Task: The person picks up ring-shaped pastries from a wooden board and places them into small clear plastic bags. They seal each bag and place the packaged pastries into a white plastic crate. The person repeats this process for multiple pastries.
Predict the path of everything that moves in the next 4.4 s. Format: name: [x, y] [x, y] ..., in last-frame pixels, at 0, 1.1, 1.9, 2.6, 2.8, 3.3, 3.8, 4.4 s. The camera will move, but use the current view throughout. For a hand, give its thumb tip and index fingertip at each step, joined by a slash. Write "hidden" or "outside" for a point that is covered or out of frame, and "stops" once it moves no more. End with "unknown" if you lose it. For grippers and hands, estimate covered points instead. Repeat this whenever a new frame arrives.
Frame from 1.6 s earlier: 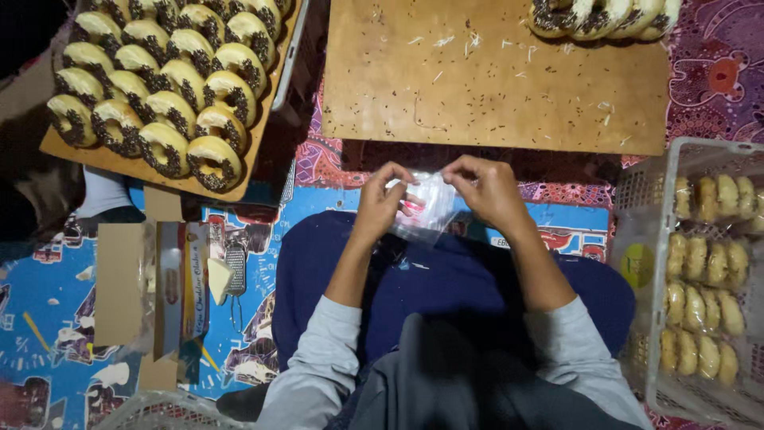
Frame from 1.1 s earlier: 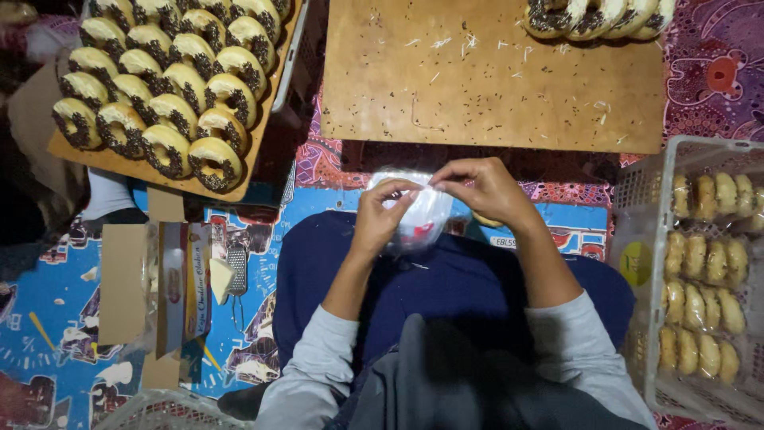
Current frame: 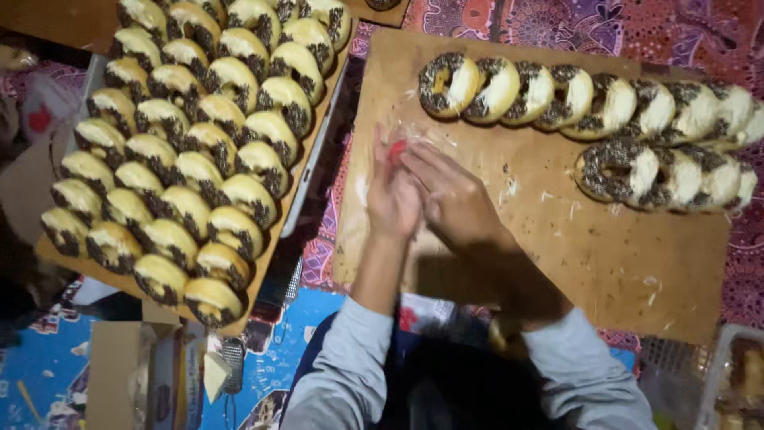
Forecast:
clear bag with red logo: [400, 161] [337, 124] [394, 117] [343, 188] [349, 232] [321, 356] [333, 417] [293, 391]
sprinkled ring pastry: [449, 85] [416, 135] [392, 111] [338, 190] [332, 241] [318, 364] [331, 427] [290, 401]
left hand: [391, 166]/[394, 139] [299, 117]/[318, 91] [440, 171]/[430, 141] [327, 187]/[333, 180] [352, 226]/[357, 216] [302, 376]/[285, 356] [313, 396]/[314, 388] [264, 417]/[272, 422]
right hand: [411, 198]/[396, 171] [410, 170]/[435, 111] [393, 141]/[424, 79] [345, 201]/[334, 183] [350, 236]/[339, 215] [347, 353]/[344, 319] [363, 352]/[341, 362] [321, 389]/[327, 390]

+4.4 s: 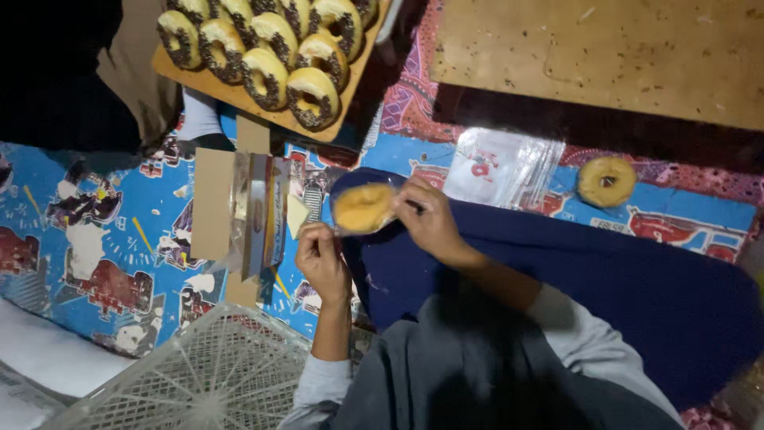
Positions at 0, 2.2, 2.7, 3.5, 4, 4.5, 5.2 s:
stack of clear printed bags: [501, 170] [511, 157] [504, 156] [508, 164] [520, 156] [505, 155] [488, 170]
left hand: [332, 231]/[338, 241] [474, 143]/[476, 140] [469, 130]/[470, 126] [483, 176]/[457, 164] [485, 148]/[498, 118] [480, 153]/[458, 134] [501, 148]/[495, 129]
right hand: [395, 210]/[400, 213] outside [529, 146]/[544, 124] [516, 176]/[552, 168] [521, 148]/[521, 137] [517, 160]/[520, 160] [506, 146]/[511, 138]

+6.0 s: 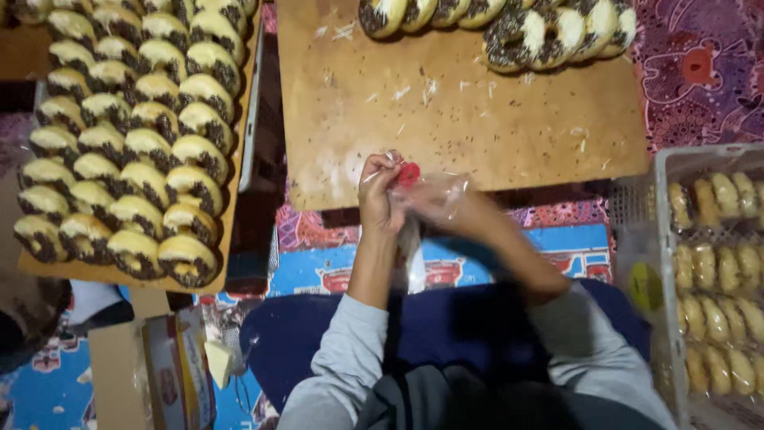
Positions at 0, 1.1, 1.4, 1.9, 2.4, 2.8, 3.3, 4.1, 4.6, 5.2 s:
clear bag with red logo: [420, 189] [394, 170] [353, 238] [279, 395] [266, 390] [292, 376] [294, 360] [465, 257] stops
sprinkled ring pastry: [514, 41] [392, 169] [346, 244] [267, 420] [258, 405] [286, 382] [290, 362] [465, 257] stops
clear bag with red logo: hidden hidden hidden hidden hidden hidden hidden [396, 248] [392, 243] [452, 217]
left hand: [388, 164]/[381, 161] [418, 208]/[376, 186] [391, 284]/[379, 267] [267, 365]/[269, 355] [258, 390]/[258, 373] [248, 366]/[266, 346] [275, 378]/[280, 388] [393, 244]/[393, 241] [391, 249]/[380, 232] [436, 244]/[409, 207]
right hand: [418, 191]/[416, 175] [398, 188]/[413, 137] [372, 252]/[371, 201] [271, 392]/[271, 381] [320, 335]/[315, 314] [307, 345]/[297, 337] [326, 340]/[337, 343] [415, 225]/[434, 218] [403, 236]/[405, 229] [439, 226]/[445, 188]

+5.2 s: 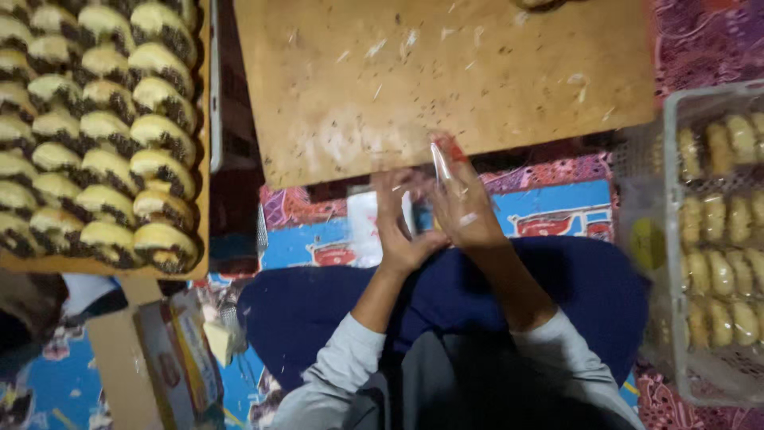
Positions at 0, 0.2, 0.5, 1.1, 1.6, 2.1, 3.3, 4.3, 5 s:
clear bag with red logo: [439, 179] [436, 149] [382, 110] [364, 109] [305, 245] [283, 357] [300, 335] [314, 311] [441, 217]
sprinkled ring pastry: outside outside outside [383, 118] [297, 253] [271, 374] [293, 341] [309, 314] [441, 217]
left hand: [423, 209]/[392, 171] [411, 126]/[404, 115] [340, 91]/[366, 87] [315, 116]/[336, 72] [318, 275]/[305, 262] [255, 345]/[258, 334] [236, 355]/[245, 332] [302, 341]/[306, 350] [437, 216]/[439, 216]
right hand: [426, 189]/[430, 148] [438, 165]/[432, 148] [533, 28]/outside [386, 153]/[404, 87] [333, 258]/[327, 225] [263, 371]/[238, 362] [305, 328]/[290, 317] [395, 241]/[396, 237] [465, 194]/[466, 201]

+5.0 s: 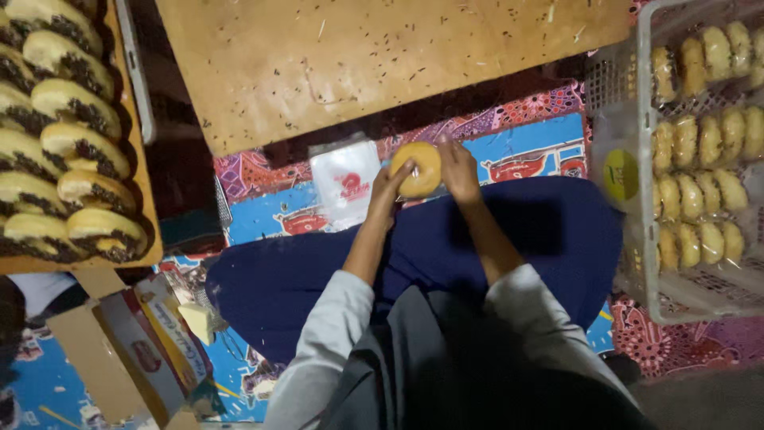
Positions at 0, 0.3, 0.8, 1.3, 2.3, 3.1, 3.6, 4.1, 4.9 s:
clear bag with red logo: [415, 170] [396, 188] [707, 232] [703, 220] hidden hidden hidden hidden hidden
sprinkled ring pastry: [415, 170] [396, 188] [707, 232] [703, 220] hidden hidden hidden hidden hidden
clear bag with red logo: hidden hidden hidden [348, 178] [387, 155] outside outside [361, 95] [238, 365]
sprinkled ring pastry: outside outside outside outside outside outside [406, 46] [369, 84] [263, 354]
left hand: [410, 167]/[413, 168] [392, 186]/[389, 168] [415, 183]/[397, 158] [322, 168]/[317, 165] [369, 144]/[351, 116] outside [279, 30]/outside [408, 147]/[362, 130] [239, 328]/[239, 317]
right hand: [438, 143]/[440, 151] [460, 146]/[478, 133] [694, 237]/[737, 219] [727, 231]/[751, 226] [415, 152]/[412, 135] outside [402, 83]/outside [369, 120]/[393, 49] [243, 353]/[228, 347]

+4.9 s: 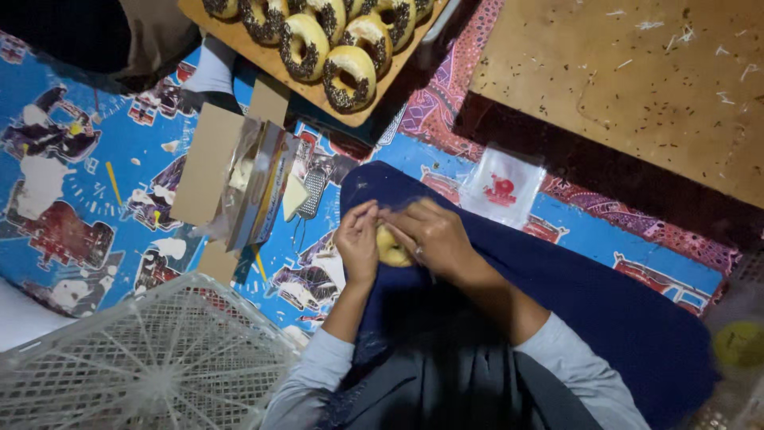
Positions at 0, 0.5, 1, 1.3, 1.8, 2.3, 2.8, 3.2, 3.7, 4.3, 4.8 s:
clear bag with red logo: [396, 235] [398, 225] [423, 218] [413, 191] [392, 201] [578, 195] [598, 204] [598, 204] [598, 204] [598, 204] hidden
sprinkled ring pastry: [394, 245] [398, 231] [422, 218] [412, 187] [391, 205] [577, 195] [598, 204] [598, 204] [598, 204] [598, 204] hidden
clear bag with red logo: hidden hidden hidden hidden hidden [521, 173] [529, 161] [580, 174] [670, 106] [664, 53] [698, 117]
sprinkled ring pastry: outside outside outside outside outside outside outside outside outside outside [715, 110]
left hand: [374, 211]/[377, 203] [381, 219]/[386, 208] [387, 199]/[402, 193] [379, 191]/[386, 194] [368, 228]/[371, 235] [511, 158]/[512, 138] [529, 153]/[524, 126] [572, 168]/[580, 156] [667, 72]/[671, 64] [637, 23]/[671, 22] [695, 170]/[659, 113]
right hand: [393, 230]/[387, 216] [455, 201]/[466, 169] [444, 199]/[430, 189] [436, 186]/[439, 193] [433, 210]/[436, 218] [598, 189]/[598, 191] [546, 159]/[541, 157] [592, 180]/[605, 160] outside outside [662, 134]/[754, 110]

